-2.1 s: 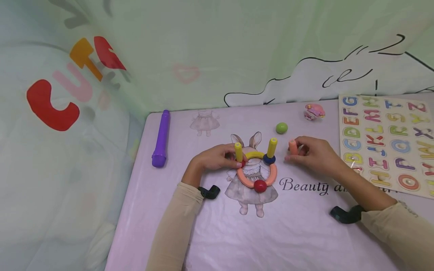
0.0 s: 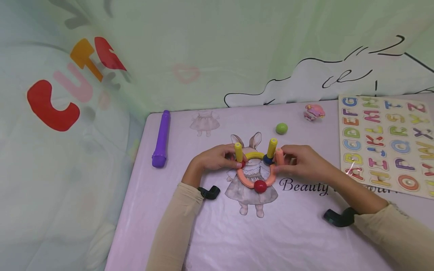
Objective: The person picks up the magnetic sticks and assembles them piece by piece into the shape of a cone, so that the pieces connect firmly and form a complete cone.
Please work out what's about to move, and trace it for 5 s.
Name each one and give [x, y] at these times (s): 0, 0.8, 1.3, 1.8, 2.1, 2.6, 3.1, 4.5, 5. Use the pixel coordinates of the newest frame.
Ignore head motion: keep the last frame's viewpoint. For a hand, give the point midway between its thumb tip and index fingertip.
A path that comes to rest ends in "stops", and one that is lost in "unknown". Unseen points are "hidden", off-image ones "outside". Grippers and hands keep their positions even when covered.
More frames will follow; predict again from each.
magnetic ring assembly with yellow sticks: [256, 167] [256, 168] [256, 168] [256, 167] [256, 168] [256, 167] [255, 167] [255, 166] [256, 157]
straight peach magnetic stick: [279, 157] [276, 159] [275, 159] [272, 164] [269, 166] [265, 170] [263, 169] [262, 173] [270, 163]
right hand: [285, 167] [281, 168] [280, 169] [276, 174] [275, 177] [271, 180] [269, 181] [268, 186] [274, 172]

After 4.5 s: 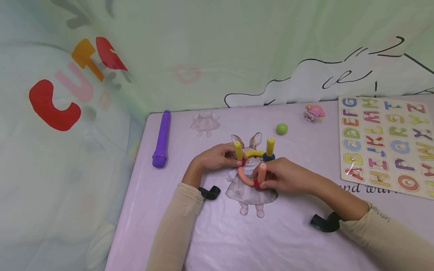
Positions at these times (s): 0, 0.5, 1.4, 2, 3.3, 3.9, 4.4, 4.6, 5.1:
straight peach magnetic stick: [262, 173] [270, 163] stops
green magnetic ball: [282, 129] [282, 129] [280, 128] [278, 125] [269, 114] [262, 125] [260, 125] stops
right hand: [268, 186] [274, 172] [290, 131] [285, 126] [274, 114] [268, 124] [266, 125] stops

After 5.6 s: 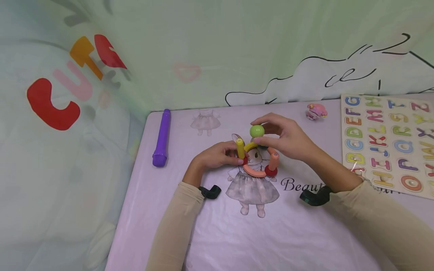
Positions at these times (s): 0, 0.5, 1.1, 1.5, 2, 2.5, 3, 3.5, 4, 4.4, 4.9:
green magnetic ball: [257, 132] [257, 132] [262, 121] [262, 118] [260, 120] [258, 126] [255, 131] [254, 134] [254, 139] stops
right hand: [263, 134] [264, 135] [271, 130] [272, 138] [272, 140] [271, 142] [270, 142] [270, 143] [269, 145] [280, 143] [288, 168]

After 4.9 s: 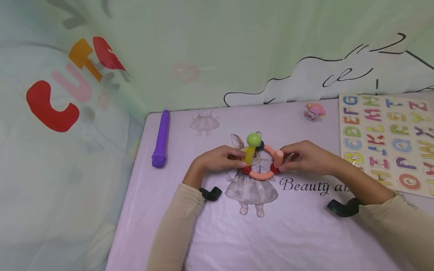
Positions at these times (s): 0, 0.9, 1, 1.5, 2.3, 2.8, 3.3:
straight peach magnetic stick: [278, 159] [272, 157] [272, 157] [272, 157] [272, 158] [272, 158] [268, 151]
green magnetic ball: [254, 140] [262, 144] [262, 144] [262, 144] [264, 145] [264, 145] [259, 138]
right hand: [287, 168] [282, 165] [282, 164] [282, 165] [283, 166] [283, 169] [280, 161]

